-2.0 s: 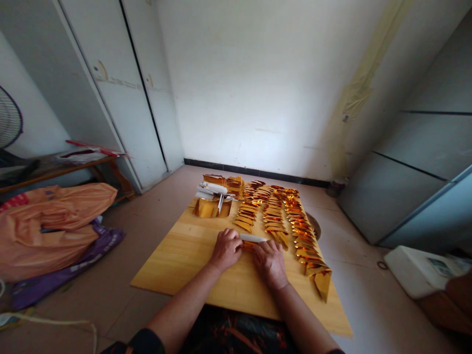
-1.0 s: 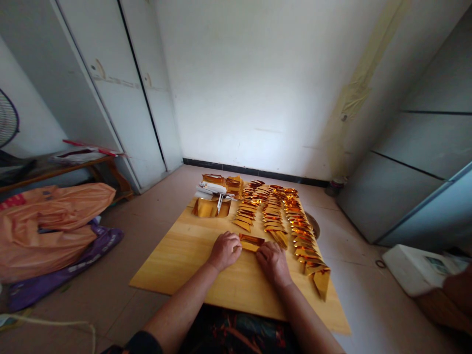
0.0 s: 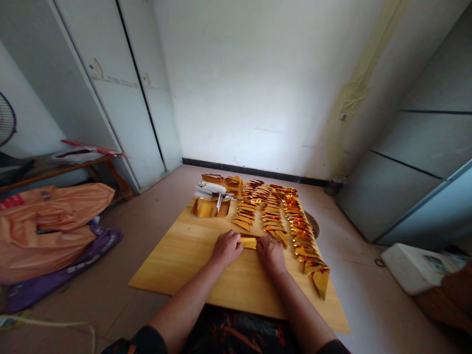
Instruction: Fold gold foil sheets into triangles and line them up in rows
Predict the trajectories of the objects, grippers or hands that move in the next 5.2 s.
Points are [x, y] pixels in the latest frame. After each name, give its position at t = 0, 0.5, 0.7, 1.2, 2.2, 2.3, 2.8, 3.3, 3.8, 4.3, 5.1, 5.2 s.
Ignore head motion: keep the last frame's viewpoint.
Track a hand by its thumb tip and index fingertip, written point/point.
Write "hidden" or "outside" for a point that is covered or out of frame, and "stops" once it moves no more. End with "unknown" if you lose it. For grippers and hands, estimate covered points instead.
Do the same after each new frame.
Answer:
left hand: [239, 242]/[239, 244] [239, 241]/[238, 243] [239, 241]/[238, 243] [239, 242]/[240, 241] [244, 245]/[240, 244] [243, 245]/[240, 243] [234, 244]/[240, 244] [236, 249]/[241, 249] [239, 250]/[241, 247] [239, 250]/[243, 241] [237, 254]/[242, 252] [235, 256]/[243, 252]
right hand: [261, 242]/[258, 244] [260, 243]/[258, 245] [260, 243]/[259, 246] [260, 244]/[258, 246] [258, 248]/[257, 247] [260, 249]/[258, 247] [266, 249]/[259, 245] [264, 250]/[259, 250] [262, 252]/[259, 244] [260, 252]/[260, 241] [259, 261]/[257, 259] [258, 262]/[258, 261]

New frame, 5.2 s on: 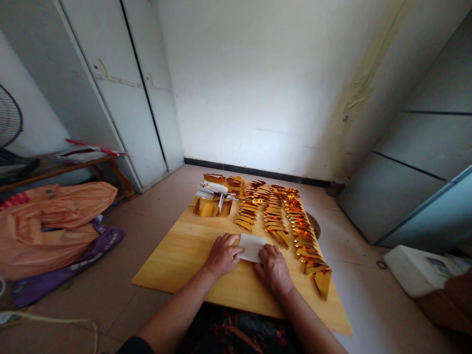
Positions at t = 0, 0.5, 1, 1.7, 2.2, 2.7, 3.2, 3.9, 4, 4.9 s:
gold foil sheet: [251, 248] [251, 250] [251, 251] [250, 253] [250, 255] stops
left hand: [236, 255]/[244, 252] [244, 252]/[243, 254] [243, 252]/[245, 239] [243, 252]/[246, 241] [244, 251]/[245, 252] [242, 254]/[245, 255] [245, 255]/[248, 256] [242, 257]/[250, 253] [243, 259]/[250, 253] [248, 262]/[249, 259]
right hand: [259, 262]/[259, 261] [260, 255]/[260, 261] [261, 250]/[255, 228] [259, 245]/[256, 244] [257, 257]/[256, 257] [259, 257]/[258, 261] [261, 258]/[261, 263] [259, 267]/[256, 266] stops

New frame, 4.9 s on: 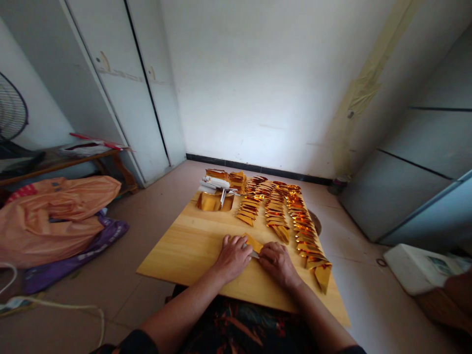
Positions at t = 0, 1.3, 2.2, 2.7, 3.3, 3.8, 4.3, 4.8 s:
left hand: [249, 256]/[250, 253] [249, 255]/[249, 252] [249, 253]/[252, 251] [244, 251]/[249, 253] [242, 263]/[249, 259] [243, 266]/[250, 260] [241, 267]/[249, 263] [248, 264]/[247, 263]
right hand: [260, 258]/[259, 259] [264, 253]/[258, 251] [267, 253]/[260, 253] [264, 256]/[257, 255] [252, 263]/[249, 261] [254, 263]/[250, 263] [253, 262]/[250, 263] [253, 266]/[248, 260]

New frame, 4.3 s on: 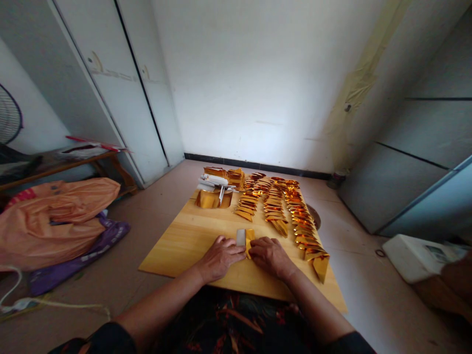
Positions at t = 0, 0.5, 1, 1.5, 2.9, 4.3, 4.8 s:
left hand: [241, 261]/[248, 257] [248, 258]/[246, 257] [247, 255]/[245, 259] [248, 254]/[247, 258] [237, 262]/[248, 260] [238, 269]/[248, 256] [238, 268]/[249, 257]
right hand: [252, 256]/[250, 257] [252, 259]/[247, 254] [254, 257]/[249, 255] [252, 254]/[249, 253] [249, 250]/[249, 251] [250, 246]/[251, 249] [254, 244]/[251, 247]

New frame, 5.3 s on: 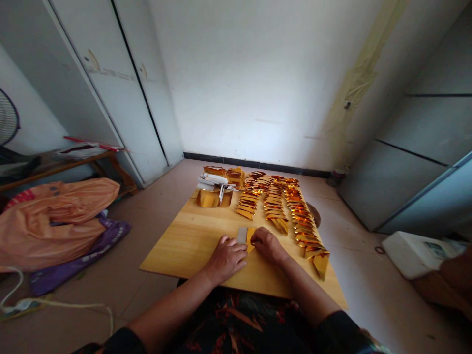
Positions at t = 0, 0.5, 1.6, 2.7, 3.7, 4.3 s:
left hand: [247, 260]/[247, 257] [234, 243]/[235, 248] [241, 248]/[238, 248] [237, 249]/[240, 246] [237, 251]/[245, 243] [238, 251]/[244, 246]
right hand: [256, 241]/[252, 244] [246, 253]/[247, 256] [248, 246]/[251, 250] [250, 243]/[250, 244] [246, 238]/[249, 239] [251, 238]/[248, 238]

